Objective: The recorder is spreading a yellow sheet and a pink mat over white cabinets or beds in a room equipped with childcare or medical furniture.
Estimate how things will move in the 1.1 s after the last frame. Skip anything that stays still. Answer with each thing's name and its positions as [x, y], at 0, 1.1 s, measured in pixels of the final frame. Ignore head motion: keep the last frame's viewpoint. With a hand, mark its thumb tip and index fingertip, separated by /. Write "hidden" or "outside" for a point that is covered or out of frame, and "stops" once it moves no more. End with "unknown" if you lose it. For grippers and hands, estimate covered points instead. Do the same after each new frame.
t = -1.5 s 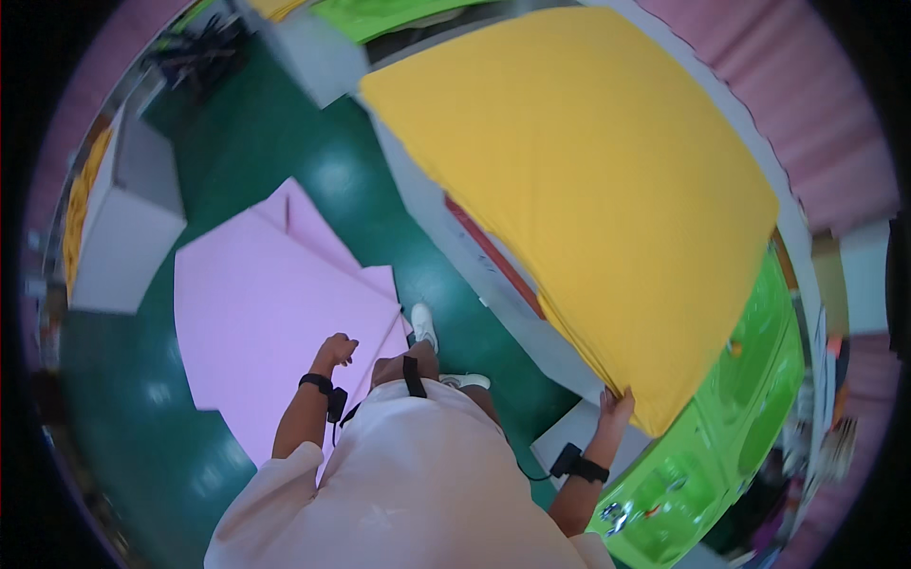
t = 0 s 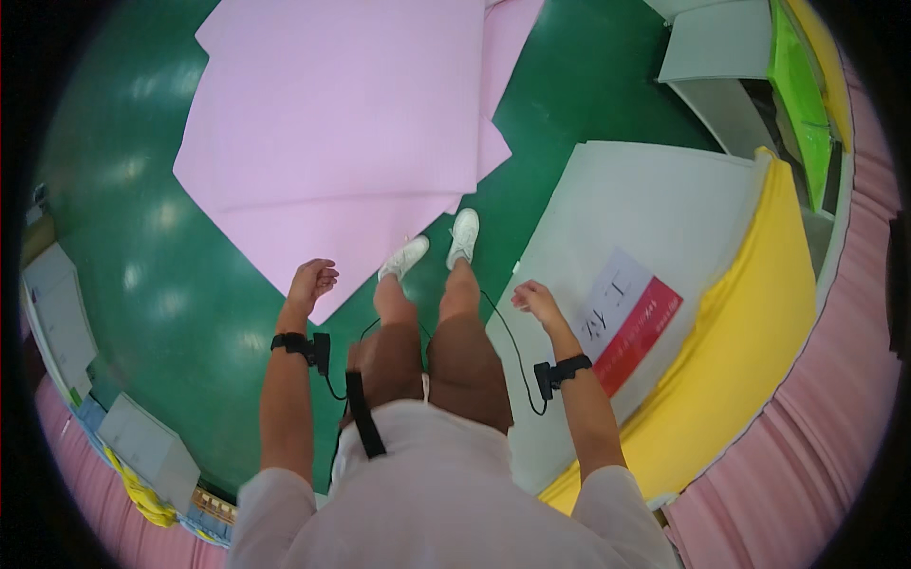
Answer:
pink mat: [342, 97] [419, 149]
left hand: [326, 261]/[333, 264] [351, 190]/[358, 195]
right hand: [518, 285]/[515, 289] [466, 176]/[466, 169]

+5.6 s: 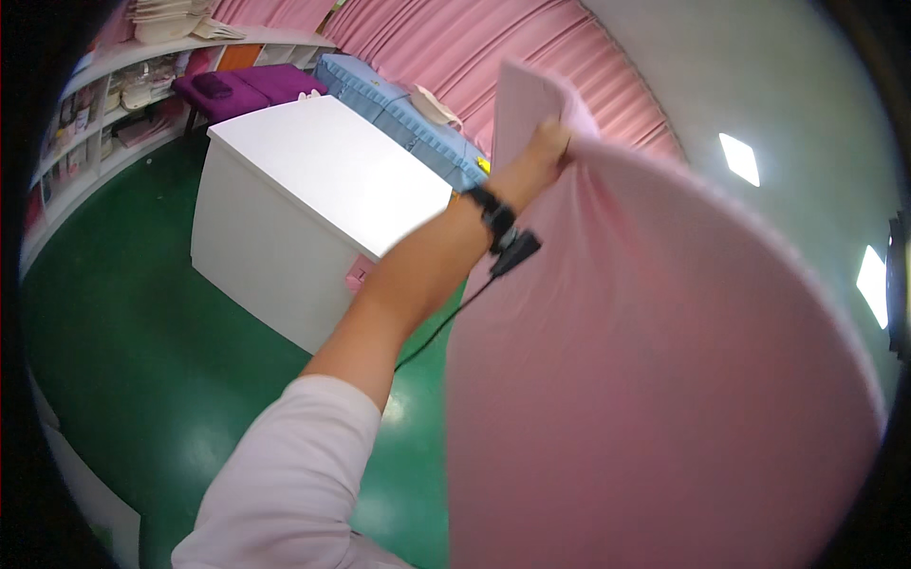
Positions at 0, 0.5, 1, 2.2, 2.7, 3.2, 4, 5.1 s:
pink mat: [641, 370] [507, 125] [339, 175] [332, 174] [353, 187] [377, 199] [342, 153] [342, 153]
left hand: [577, 126]/[583, 121] outside [251, 182]/[244, 181] [260, 181]/[242, 193] [255, 183]/[238, 189] [284, 211]/[270, 217] [430, 333]/[424, 333] [502, 330]/[499, 332]

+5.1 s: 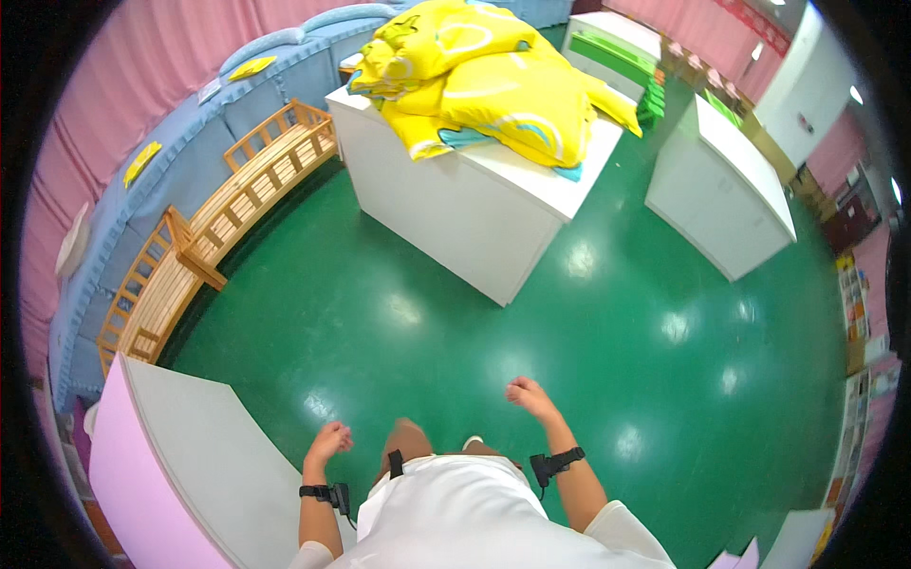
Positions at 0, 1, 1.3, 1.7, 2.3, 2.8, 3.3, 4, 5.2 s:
yellow patterned quilt: [477, 78] [477, 78] [455, 77] [459, 81] [469, 90] [487, 108] [487, 108] hidden hidden
left hand: [347, 425]/[348, 430] [336, 174]/[335, 183] [348, 123]/[350, 130] [380, 68]/[383, 72] [379, 95]/[380, 101] [415, 143]/[413, 150] [542, 257]/[538, 259] [681, 373]/[679, 370] [770, 413]/[768, 411]
right hand: [510, 383]/[509, 384] [447, 95]/[463, 76] [414, 77]/[438, 54] [416, 90]/[432, 76] [418, 159]/[434, 153] [493, 273]/[493, 278] [528, 385]/[525, 389] [553, 441]/[549, 436] [697, 502]/[693, 503]

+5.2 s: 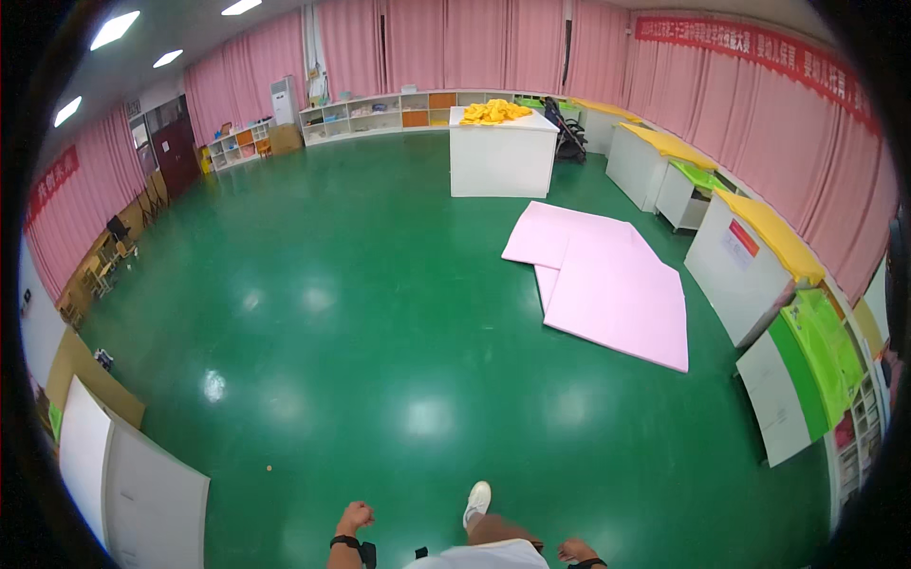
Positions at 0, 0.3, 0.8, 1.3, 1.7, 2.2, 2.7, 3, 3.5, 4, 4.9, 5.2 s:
left hand: [370, 506]/[370, 511] [369, 471]/[369, 473] [384, 371]/[382, 374] [419, 262]/[419, 266] [414, 250]/[416, 252] [434, 186]/[433, 188] [456, 166]/[456, 168] [466, 137]/[466, 138] [483, 125]/[475, 124] [481, 126]/[477, 124] [489, 126]/[486, 128] [468, 121]/[466, 120]
right hand: [556, 548]/[558, 548] [554, 468]/[556, 473] [531, 367]/[531, 369] [518, 300]/[520, 303] [506, 224]/[506, 228] [505, 220]/[505, 222] [517, 178]/[518, 181] [504, 135]/[505, 135] [493, 127]/[491, 124] [493, 126]/[492, 124] [496, 131]/[495, 131] [492, 120]/[489, 121]

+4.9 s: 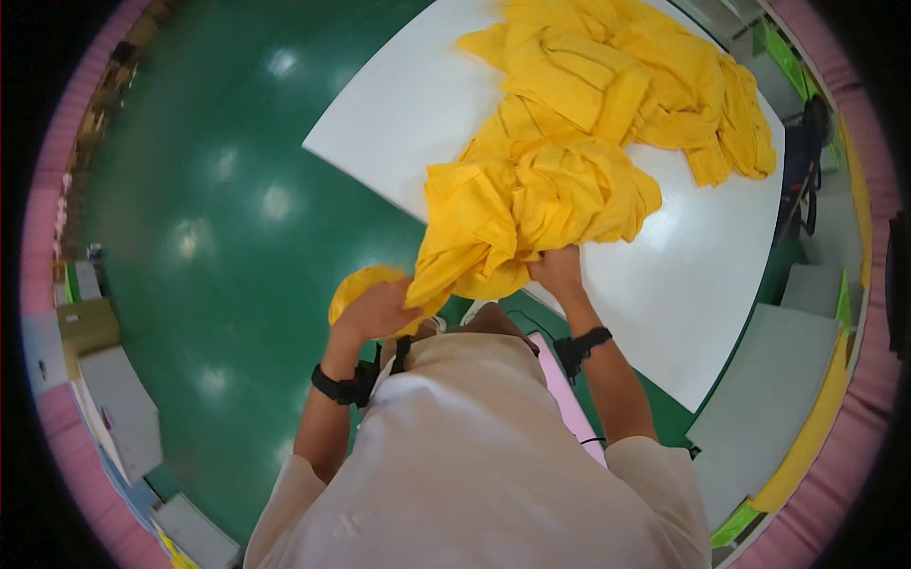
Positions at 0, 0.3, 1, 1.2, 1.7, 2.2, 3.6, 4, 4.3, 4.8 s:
yellow ruffled sheet: [505, 213] [357, 272] [209, 322] [207, 322] [208, 347] [212, 344] [155, 453] [162, 485] [174, 505] [197, 542]
left hand: [420, 308]/[421, 283] [265, 321]/[261, 302] [212, 388]/[204, 389] [219, 388]/[213, 390] [245, 401]/[241, 404] [221, 404]/[215, 402] [170, 483]/[168, 481] [180, 509]/[178, 507] [196, 527]/[195, 527] [223, 564]/[221, 564]
right hand: [526, 252]/[530, 233] [445, 309]/[441, 290] [240, 252]/[237, 249] [222, 251]/[219, 251] [196, 285]/[191, 286] [217, 284]/[198, 280] [142, 419]/[141, 416] [151, 459]/[149, 457] [164, 485]/[162, 483] [180, 518]/[177, 517]

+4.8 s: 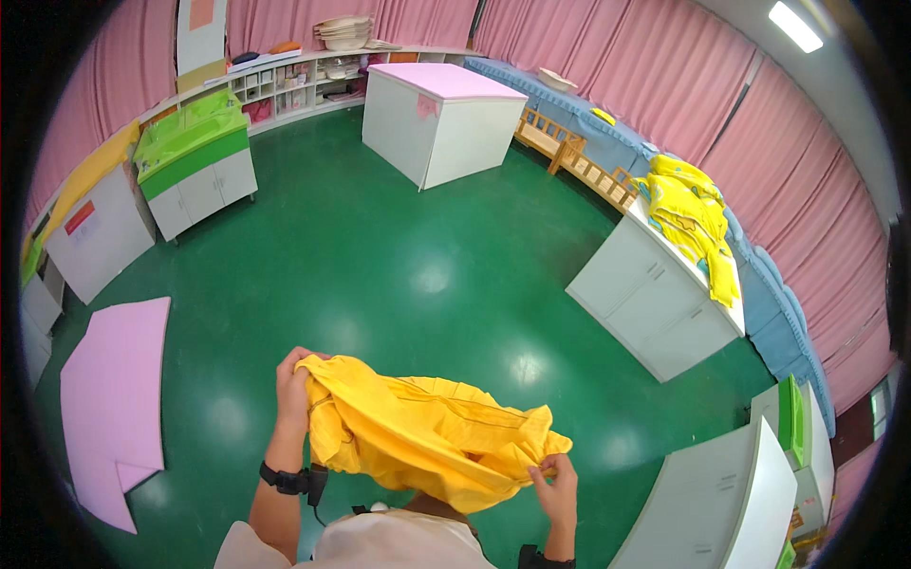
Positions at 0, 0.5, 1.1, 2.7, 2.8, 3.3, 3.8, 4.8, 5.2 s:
yellow ruffled sheet: [427, 434] [467, 263] [453, 143] [438, 71] [448, 62] [462, 49] [431, 80] [426, 94] [423, 98]
left hand: [312, 360]/[320, 361] [316, 230]/[324, 227] [326, 131]/[331, 131] [391, 27]/[390, 26] [410, 9]/[408, 8] outside [380, 75]/[385, 74] [405, 90]/[408, 87] [387, 95]/[384, 95]
right hand: [531, 469]/[545, 467] [591, 285]/[598, 273] [560, 154]/[562, 155] unknown

